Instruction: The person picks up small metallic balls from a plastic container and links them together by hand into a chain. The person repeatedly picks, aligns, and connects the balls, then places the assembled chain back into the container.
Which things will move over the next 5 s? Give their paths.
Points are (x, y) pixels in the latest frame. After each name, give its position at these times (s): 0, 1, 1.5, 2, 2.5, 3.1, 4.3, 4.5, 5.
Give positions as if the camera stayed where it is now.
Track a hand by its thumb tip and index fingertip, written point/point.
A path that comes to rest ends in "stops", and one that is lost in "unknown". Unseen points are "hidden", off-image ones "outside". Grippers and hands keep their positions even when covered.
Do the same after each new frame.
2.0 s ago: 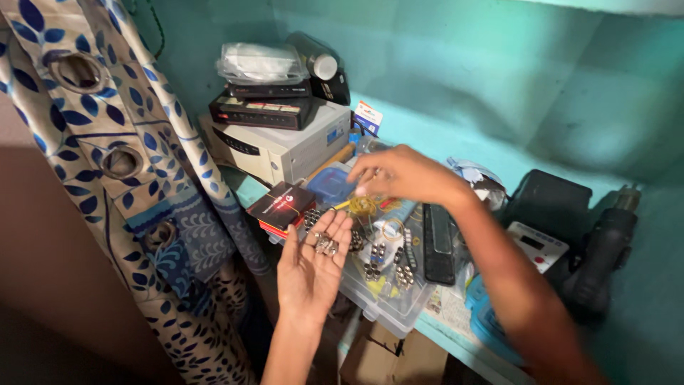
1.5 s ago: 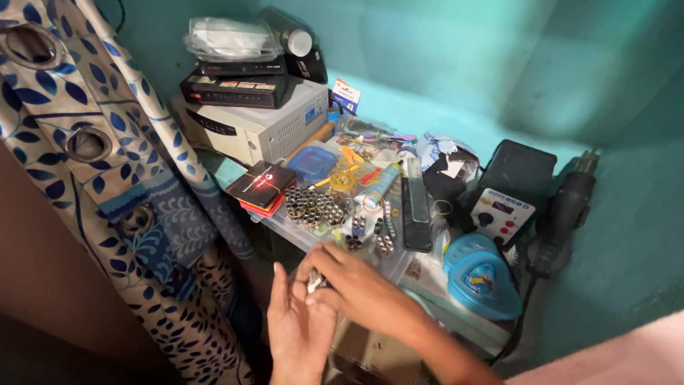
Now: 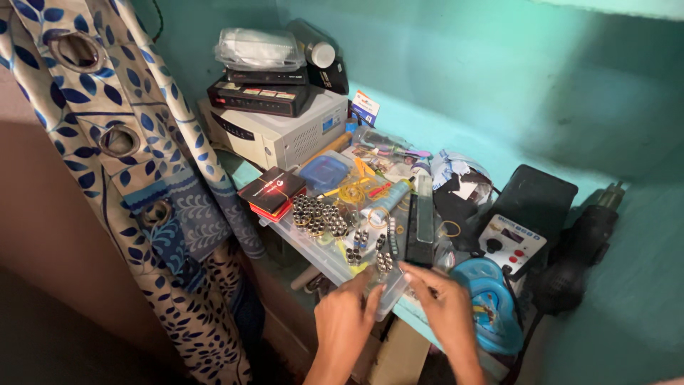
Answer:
bunch of small metallic beads: hidden (434, 288) (437, 286) (440, 283) (432, 297) (410, 303) (421, 287) (423, 284) (403, 274)
left hand: (380, 287)/(370, 265) (386, 277)/(384, 269) (380, 306)/(382, 296) (361, 282)/(372, 259) (367, 287)/(367, 268) (369, 299)/(367, 296) (364, 277)/(355, 256) (376, 292)/(371, 276) (394, 283)/(400, 263)
right hand: (407, 275)/(404, 261) (438, 277)/(408, 253) (389, 309)/(373, 276) (439, 276)/(429, 253) (402, 291)/(404, 284) (379, 297)/(375, 282) (381, 277)/(381, 256) (427, 264)/(404, 264) (439, 239)/(385, 226)

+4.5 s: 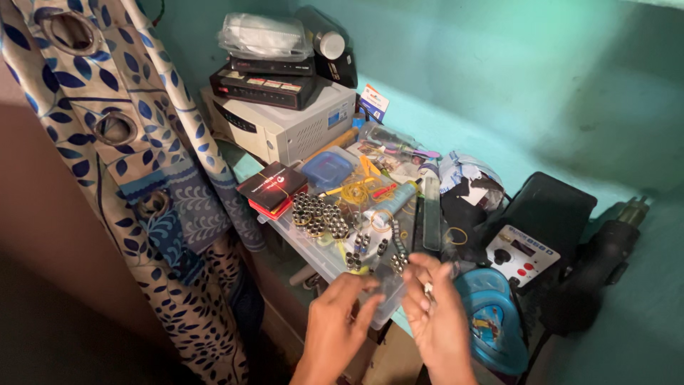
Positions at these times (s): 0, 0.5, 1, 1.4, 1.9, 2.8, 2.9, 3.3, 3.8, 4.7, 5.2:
bunch of small metallic beads: (427, 290) (406, 280) (433, 290) (414, 281) (368, 271) (367, 271) (368, 270) (369, 270) (386, 300) (371, 273) (372, 271)
left hand: (378, 299)/(373, 281) (398, 291)/(404, 270) (351, 280)/(345, 270) (360, 281)/(354, 269) (359, 282)/(358, 267) (362, 280)/(356, 270) (362, 280)/(356, 268) (368, 295)/(365, 277) (373, 305)/(375, 294) (361, 285)/(355, 272) (359, 281)/(353, 270)
right hand: (432, 269)/(407, 268) (446, 245)/(389, 228) (448, 293)/(437, 268) (421, 289)/(404, 269) (406, 292)/(395, 291) (405, 292)/(397, 285) (405, 291)/(395, 283) (398, 295)/(391, 276) (380, 309)/(376, 306) (379, 284)/(386, 273) (382, 283)/(390, 274)

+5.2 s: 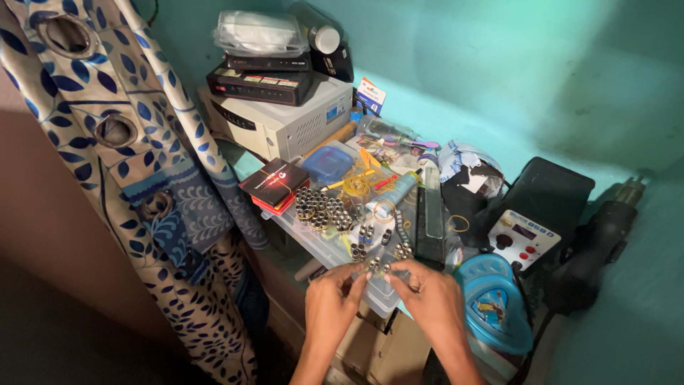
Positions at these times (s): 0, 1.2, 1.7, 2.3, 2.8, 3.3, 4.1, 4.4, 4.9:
left hand: (366, 277)/(360, 267) (362, 281)/(358, 268) (421, 334)/(416, 314) (423, 349)/(422, 330) (406, 335)/(403, 316) (372, 291)/(365, 273) (377, 295)/(375, 280) (376, 285)/(369, 274) (377, 285)/(361, 260)
right hand: (389, 278)/(396, 269) (396, 273)/(400, 266) (479, 272)/(438, 268) (487, 307)/(430, 286) (489, 329)/(437, 284) (407, 286)/(407, 282) (398, 284)/(400, 274) (392, 279)/(393, 263) (388, 283)/(386, 259)

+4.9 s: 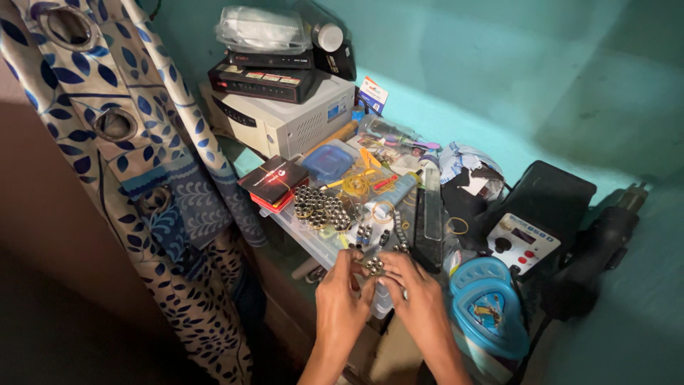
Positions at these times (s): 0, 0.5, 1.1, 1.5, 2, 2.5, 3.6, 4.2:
left hand: (375, 282)/(359, 256) (368, 281)/(351, 262) (365, 281)/(349, 271) (361, 272)/(351, 272) (340, 258)/(352, 258) (321, 200)/(346, 211) (382, 260)/(382, 234) (370, 337)/(367, 336)
right hand: (385, 279)/(384, 255) (384, 277)/(385, 252) (385, 279)/(387, 251) (447, 242)/(448, 228) (442, 249)/(442, 233) (437, 220)/(430, 204) (396, 249)/(396, 246) (388, 346)/(390, 341)

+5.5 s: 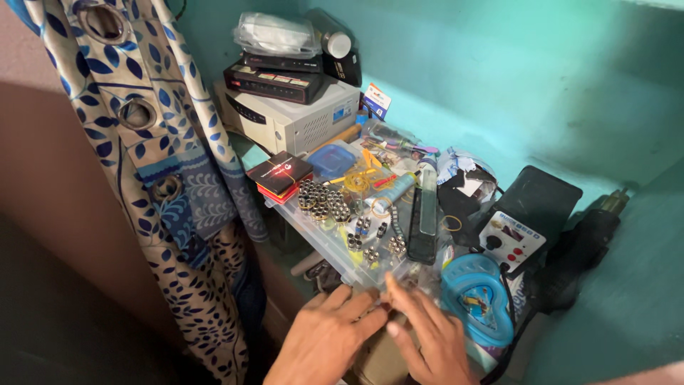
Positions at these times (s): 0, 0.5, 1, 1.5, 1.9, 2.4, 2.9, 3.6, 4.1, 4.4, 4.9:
left hand: (364, 337)/(379, 316) (360, 349)/(377, 329) (366, 316)/(373, 307) (345, 279)/(362, 263) (350, 266)/(356, 255) (350, 264)/(356, 255) (352, 265)/(359, 254) (353, 270)/(358, 260) (364, 280)/(360, 269) (359, 272)/(355, 261) (353, 263)/(350, 252)
right hand: (389, 328)/(391, 280) (391, 335)/(394, 332) (386, 312)/(386, 285) (373, 272)/(376, 241) (367, 265)/(373, 239) (365, 265)/(371, 241) (368, 266)/(371, 237) (422, 258)/(403, 248) (385, 256)/(385, 245) (378, 249)/(377, 235) (377, 257)/(367, 243)

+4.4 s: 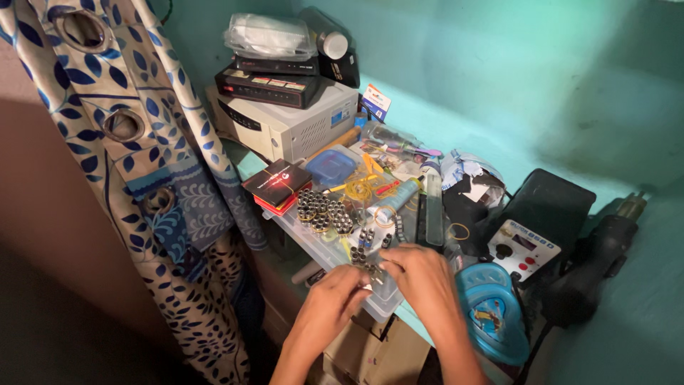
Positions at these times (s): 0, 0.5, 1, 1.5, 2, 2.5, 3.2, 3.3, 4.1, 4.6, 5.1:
left hand: (368, 294)/(363, 281) (360, 283)/(357, 271) (367, 285)/(358, 274) (367, 282)/(360, 272) (368, 282)/(358, 269) (368, 282)/(357, 267) (370, 283)/(357, 266) (366, 282)/(357, 266) (361, 282)/(360, 272) (360, 281)/(355, 267) (375, 296)/(372, 286)
right hand: (386, 266)/(384, 251) (386, 275)/(374, 260) (381, 270)/(384, 264) (378, 272)/(380, 261) (379, 272)/(376, 258) (383, 273)/(375, 254) (383, 275)/(376, 256) (385, 274)/(377, 256) (379, 286)/(388, 279) (383, 287)/(387, 277) (383, 299)/(384, 292)

